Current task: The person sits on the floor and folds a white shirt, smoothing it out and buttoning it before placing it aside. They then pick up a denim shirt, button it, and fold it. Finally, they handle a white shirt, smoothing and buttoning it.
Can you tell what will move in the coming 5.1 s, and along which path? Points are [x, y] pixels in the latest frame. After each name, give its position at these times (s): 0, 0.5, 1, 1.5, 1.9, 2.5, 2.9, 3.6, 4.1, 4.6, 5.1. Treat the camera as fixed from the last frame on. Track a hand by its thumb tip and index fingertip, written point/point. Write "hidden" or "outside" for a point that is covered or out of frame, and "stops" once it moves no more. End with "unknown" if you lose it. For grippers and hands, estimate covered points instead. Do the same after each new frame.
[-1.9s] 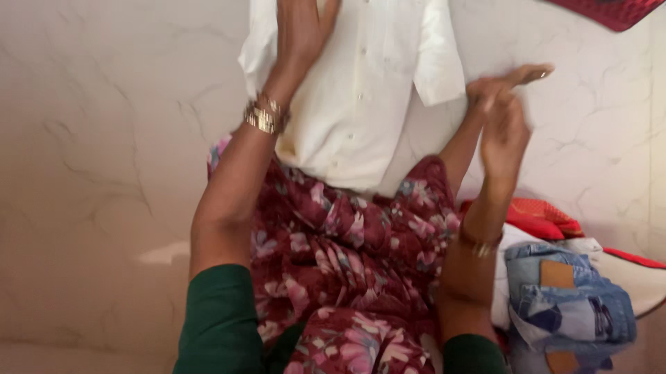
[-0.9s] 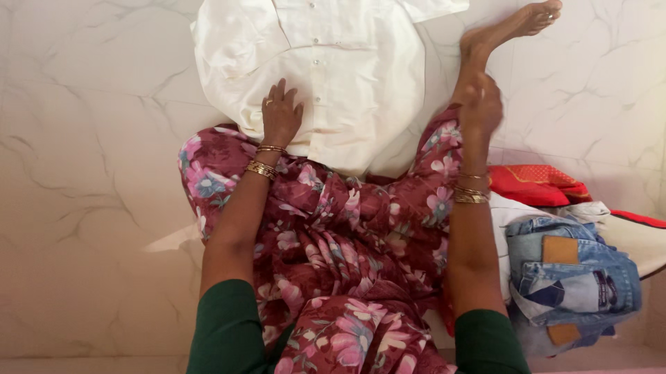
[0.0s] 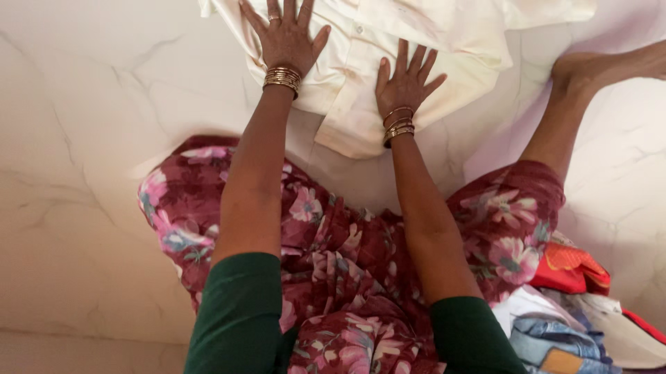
cream-white button-up shirt: [369, 31] [363, 32] [353, 104] [337, 114] [338, 111] [340, 83] [347, 84] [345, 78] [348, 71] stops
left hand: [327, 24]/outside [324, 72]/[314, 34] [310, 156]/[307, 155] [312, 181]/[312, 175] [323, 180]/[313, 165] [326, 178]/[317, 172] [327, 184]/[317, 180] [325, 191]/[321, 190] [327, 192]/[320, 190] [329, 197]/[314, 196] [324, 191]/[317, 189]
right hand: [385, 59]/[406, 38] [387, 90]/[406, 64] [322, 198]/[325, 181] [330, 202]/[329, 193] [334, 212]/[334, 207] [331, 234]/[332, 230] [336, 240]/[331, 224] [325, 205]/[329, 200] [326, 198]/[331, 192] stops

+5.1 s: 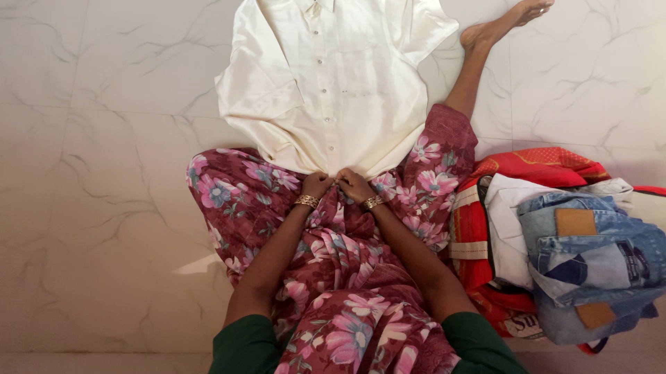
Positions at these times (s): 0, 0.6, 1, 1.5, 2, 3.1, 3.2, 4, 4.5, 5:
cream-white button-up shirt: [327, 81] [326, 81] [327, 86] [333, 132] [332, 110] [328, 95] [328, 96] [330, 95] [329, 93] [331, 103]
left hand: [335, 177]/[330, 180] [337, 178]/[334, 178] [340, 176]/[337, 176] [334, 172]/[330, 173] [337, 176]/[333, 173] [336, 174]/[333, 174] [337, 173]/[334, 173] [336, 176]/[332, 176] [331, 168]/[326, 166] [336, 166]/[326, 173]
right hand: [338, 181]/[340, 179] [335, 179]/[335, 176] [340, 181]/[340, 175] [345, 203]/[345, 197] [340, 174]/[342, 167] [336, 182]/[338, 178] [337, 180]/[338, 178] [338, 178]/[339, 174] [341, 173]/[338, 170] [343, 196]/[336, 189]

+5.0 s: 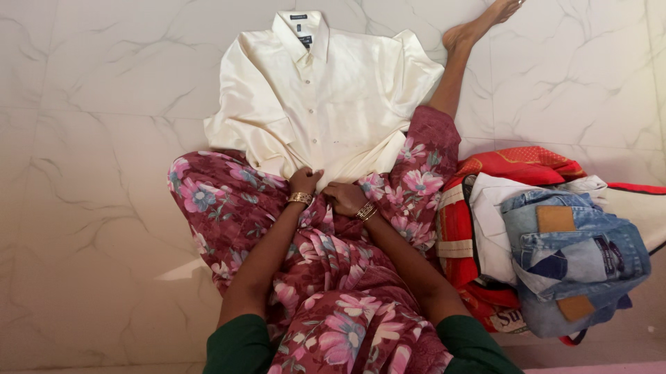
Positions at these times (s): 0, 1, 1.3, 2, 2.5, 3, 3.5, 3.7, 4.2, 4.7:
left hand: [323, 169]/[313, 177] [325, 179]/[321, 178] [324, 179]/[321, 178] [324, 181]/[320, 178] [328, 176]/[322, 176] [326, 176]/[323, 175] [326, 178]/[323, 174] [326, 172]/[321, 172] [329, 162]/[320, 163] [329, 160]/[323, 161]
right hand: [331, 201]/[324, 193] [329, 182]/[332, 179] [330, 181]/[334, 181] [329, 185]/[331, 181] [329, 184]/[333, 181] [325, 180]/[332, 177] [329, 178]/[324, 170] [334, 178]/[330, 174] [334, 189]/[324, 183] [325, 162]/[322, 155]

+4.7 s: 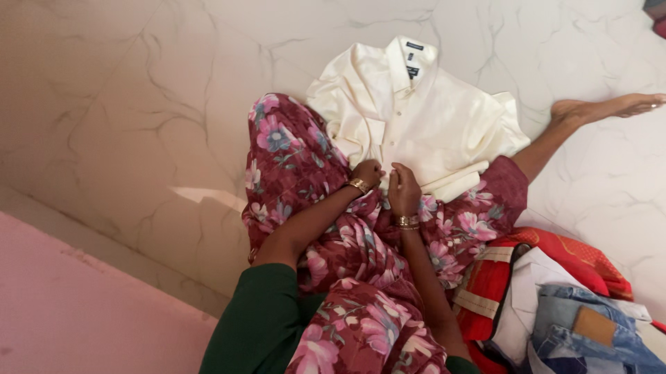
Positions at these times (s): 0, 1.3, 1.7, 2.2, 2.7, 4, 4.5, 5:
cream-white button-up shirt: [408, 123] [412, 126] [412, 126] [412, 126] [414, 135] [411, 138] stops
left hand: [387, 172]/[380, 170] [387, 178]/[381, 175] [388, 178]/[382, 176] [398, 157]/[390, 154] [388, 172]/[385, 172] [388, 174]/[384, 172] stops
right hand: [394, 172]/[395, 165] [383, 180]/[390, 183] [385, 182]/[389, 179] [391, 186]/[391, 181] [397, 170]/[399, 165] [389, 178]/[393, 178] [388, 182]/[391, 180] [387, 183]/[389, 181]

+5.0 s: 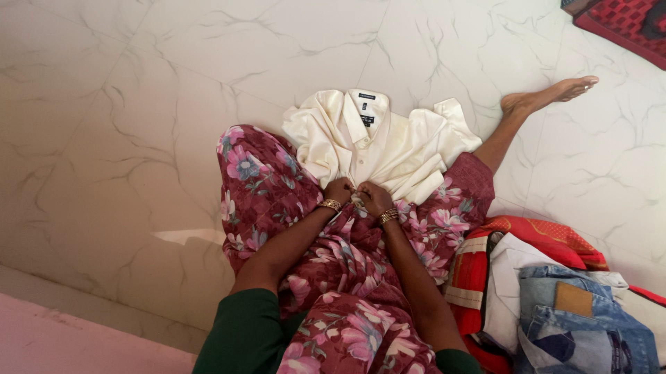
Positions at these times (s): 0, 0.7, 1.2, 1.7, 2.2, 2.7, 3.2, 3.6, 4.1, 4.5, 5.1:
left hand: [355, 188]/[353, 187] [358, 179]/[354, 178] [359, 166]/[353, 161] [350, 172]/[349, 171] [359, 166]/[351, 161] [358, 179]/[356, 177] [357, 183]/[355, 183] stops

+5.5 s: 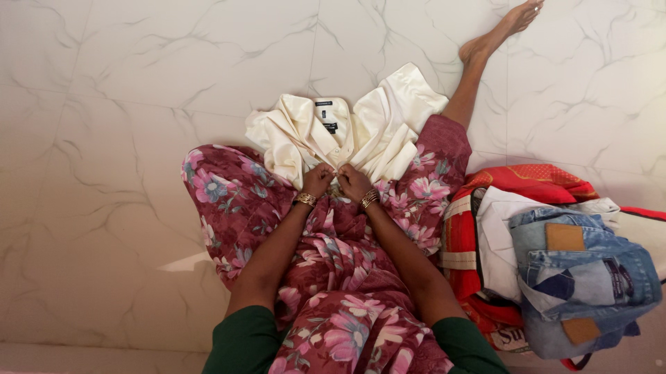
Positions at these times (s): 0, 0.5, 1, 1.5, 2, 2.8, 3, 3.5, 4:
cream-white button-up shirt: [340, 137] [341, 136] [343, 137] [330, 127] [317, 136] [84, 285] [115, 275] [165, 251] [165, 251]
left hand: [336, 173]/[334, 171] [336, 173]/[336, 171] [345, 179]/[331, 150] [330, 143]/[330, 118] [333, 182]/[336, 174] [162, 236]/[138, 227] [176, 242]/[157, 236] [302, 159]/[306, 153] [509, 264]/[537, 251]
right hand: [339, 176]/[341, 173] [339, 173]/[342, 172] [356, 164]/[355, 158] [337, 158]/[343, 141] [353, 178]/[359, 147] [191, 265]/[187, 243] [217, 274]/[201, 258] [348, 183]/[343, 168] [586, 248]/[624, 250]

